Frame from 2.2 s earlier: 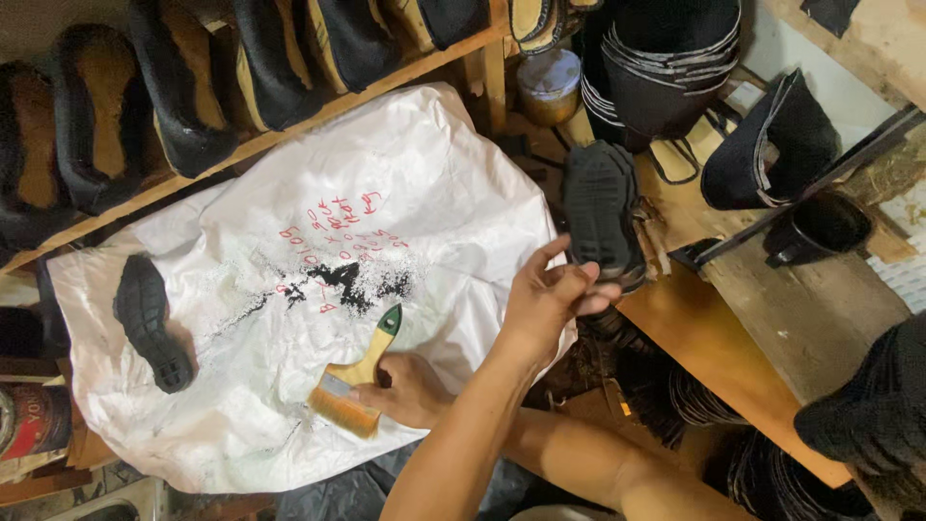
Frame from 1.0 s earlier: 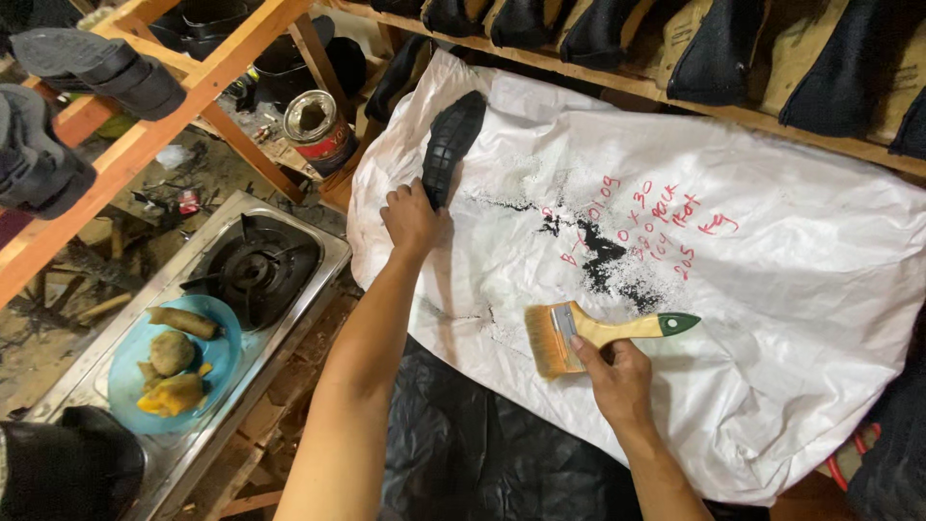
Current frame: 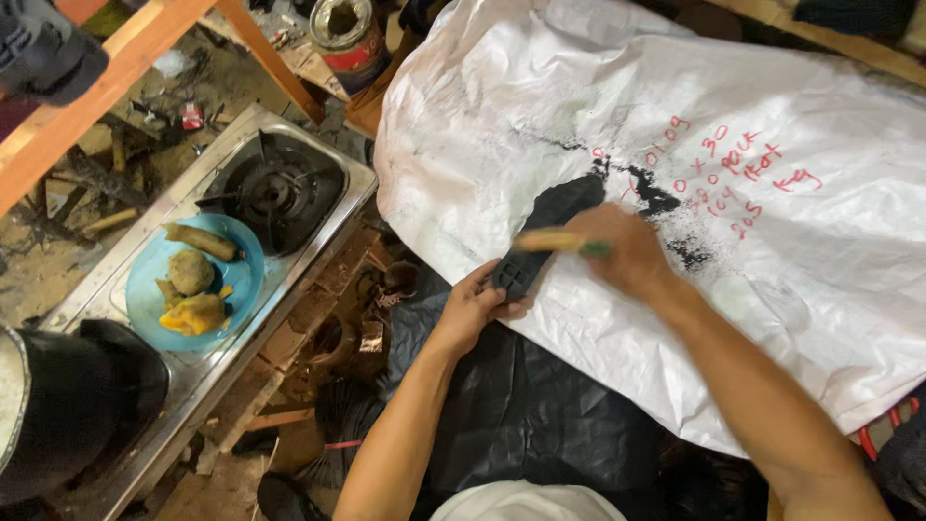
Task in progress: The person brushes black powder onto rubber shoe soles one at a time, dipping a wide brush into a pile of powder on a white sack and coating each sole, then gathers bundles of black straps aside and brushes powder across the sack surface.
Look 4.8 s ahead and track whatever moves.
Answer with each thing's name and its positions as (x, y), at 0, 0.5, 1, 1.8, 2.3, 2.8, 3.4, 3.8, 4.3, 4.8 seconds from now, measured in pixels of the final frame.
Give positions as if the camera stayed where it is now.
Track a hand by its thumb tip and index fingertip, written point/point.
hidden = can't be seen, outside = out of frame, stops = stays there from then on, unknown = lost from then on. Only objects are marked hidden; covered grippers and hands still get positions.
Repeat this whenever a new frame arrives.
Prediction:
wide paintbrush with green-tipped wooden handle: (561, 242) (546, 280) (540, 266) (556, 246) (561, 230) (580, 171) (685, 164) (572, 213) (557, 192) (601, 164)
black rubber shoe sole: (547, 229) (552, 221) (549, 220) (550, 213) (550, 212) (532, 234) (539, 200) (551, 203) (538, 227) (541, 223)
left hand: (501, 292)/(505, 262) (505, 288)/(506, 257) (504, 287)/(505, 255) (502, 282)/(503, 254) (503, 280)/(503, 252) (504, 277)/(501, 249) (501, 240)/(495, 237) (496, 267)/(501, 248) (499, 265)/(503, 246) (510, 276)/(495, 239)
right hand: (582, 235)/(580, 223) (577, 271)/(561, 253) (554, 278)/(545, 258) (567, 240)/(560, 226) (552, 253)/(556, 236) (570, 183)/(587, 178) (659, 178)/(671, 172) (558, 230)/(562, 222) (536, 229)/(543, 210) (594, 169)/(611, 158)

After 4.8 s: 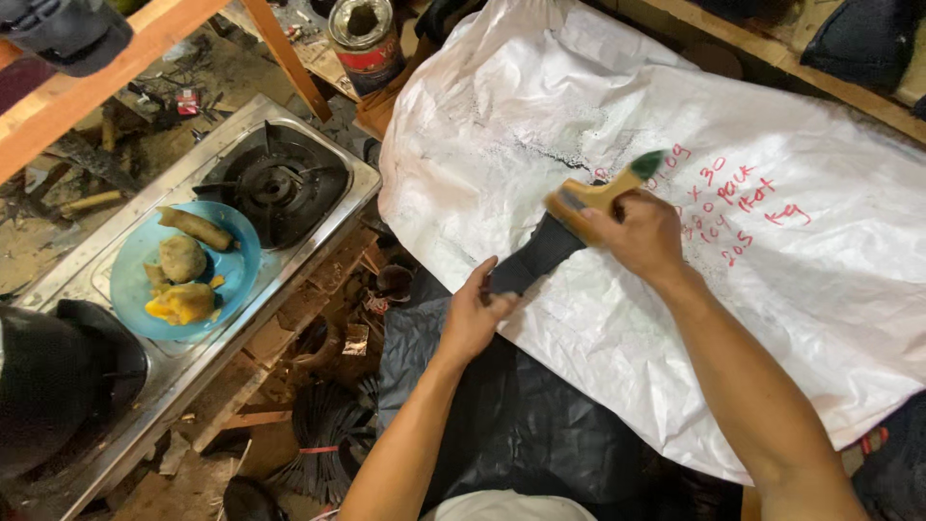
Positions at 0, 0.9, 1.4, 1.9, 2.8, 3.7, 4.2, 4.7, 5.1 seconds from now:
wide paintbrush with green-tipped wooden handle: (603, 198) (577, 229) (581, 191) (573, 260) (551, 279) (568, 255) (604, 300) stops
black rubber shoe sole: (544, 249) (538, 223) (528, 251) (544, 238) (548, 234) (458, 289) (647, 396) outside outside
left hand: (510, 297)/(497, 259) (494, 267)/(502, 258) (489, 286)/(494, 280) (499, 288)/(503, 275) (503, 290)/(508, 277) (432, 330)/(431, 298) (568, 425)/(574, 388) (592, 464)/(606, 440) (573, 454)/(584, 434)
right hand: (597, 202)/(612, 193) (555, 253)/(564, 238) (574, 192)/(590, 195) (568, 283)/(578, 273) (562, 285)/(566, 268) (552, 259)/(565, 258) (683, 415)/(662, 385) outside outside

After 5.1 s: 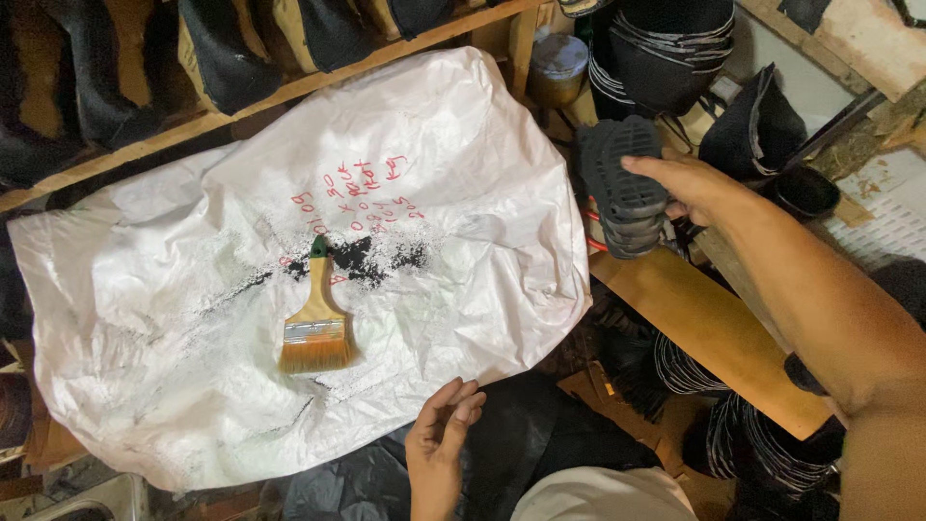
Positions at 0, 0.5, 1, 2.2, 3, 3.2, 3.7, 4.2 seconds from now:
black rubber shoe sole: (631, 171) (600, 157) (582, 301) hidden hidden hidden hidden hidden
stack of black rubber soles: (622, 195) (601, 199) (566, 288) (454, 407) outside outside outside outside
left hand: (463, 407)/(461, 382) (482, 402)/(480, 378) (481, 401)/(453, 349) (456, 461)/(415, 390) outside outside outside outside
right hand: (626, 162)/(626, 163) (587, 176)/(600, 155) (570, 311)/(592, 223) (500, 415)/(455, 368) (465, 357)/(456, 311) (452, 375)/(435, 340) (455, 327)/(440, 300) (452, 350)/(433, 329)

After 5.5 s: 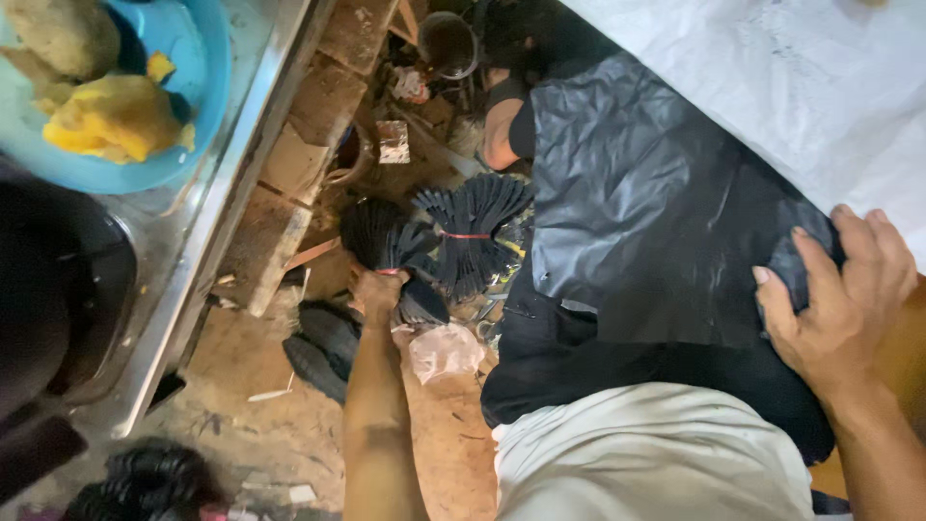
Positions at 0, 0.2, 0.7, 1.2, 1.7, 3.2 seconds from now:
bundle of black soles tied with red string: (388, 260) (404, 271) (413, 249) (357, 254) stops
bundle of black soles tied with red string: (467, 236) (467, 236) (467, 236) (467, 224) (455, 228) (437, 235)
left hand: (412, 265)/(348, 253) (416, 265)/(373, 245) (436, 263)/(376, 225) (471, 222)/(435, 212) (482, 216)/(444, 196) (452, 208)/(439, 191)
right hand: (769, 276)/(804, 250) (762, 275)/(794, 244) (752, 262)/(782, 237) (754, 263)/(785, 234) (733, 303)/(761, 278) (747, 278)/(772, 253)

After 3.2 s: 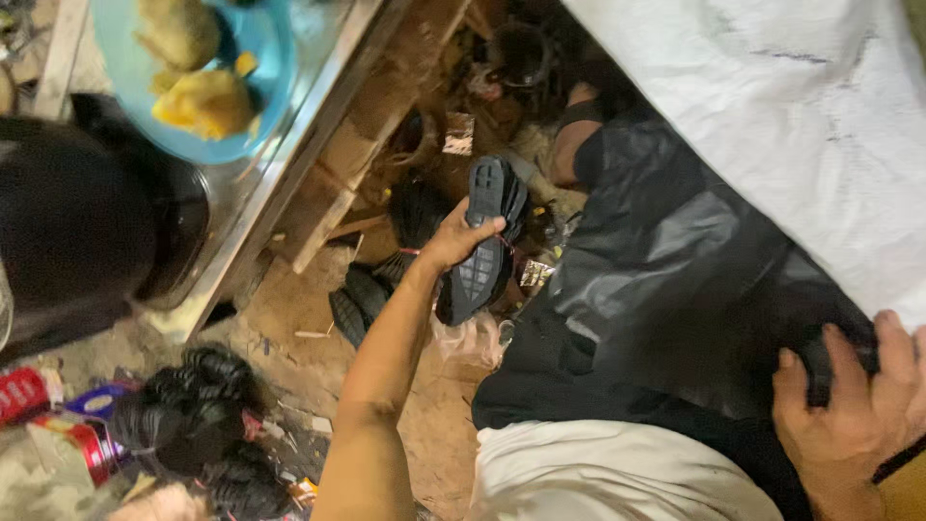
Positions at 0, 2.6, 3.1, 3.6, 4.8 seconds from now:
bundle of black soles tied with red string: (483, 242) (474, 212) stops
red-handled scissors: hidden hidden (580, 169) (454, 211) (494, 259)
left hand: (503, 219)/(497, 198) (488, 233)/(479, 215) (576, 280)/(586, 210) (474, 252)/(471, 224) (505, 256)/(498, 248)

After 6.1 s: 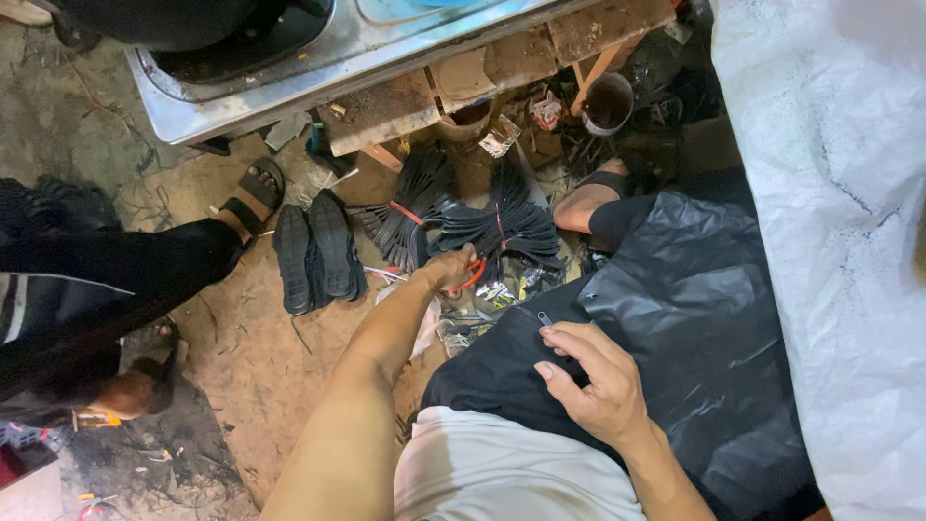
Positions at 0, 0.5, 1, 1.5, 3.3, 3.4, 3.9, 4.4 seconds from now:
red-handled scissors: (476, 269) (479, 265) (523, 247) (525, 235) hidden hidden (688, 482) outside
left hand: (472, 284)/(476, 261) (481, 269)/(484, 255) (513, 260)/(518, 250) (514, 262)/(518, 247) (690, 344)/(716, 284) (685, 359)/(710, 298) (629, 386)/(661, 333) (525, 258)/(520, 259)
right hand: (541, 366)/(548, 332) (540, 386)/(549, 338) (539, 394)/(550, 345) (554, 366)/(559, 335) unknown

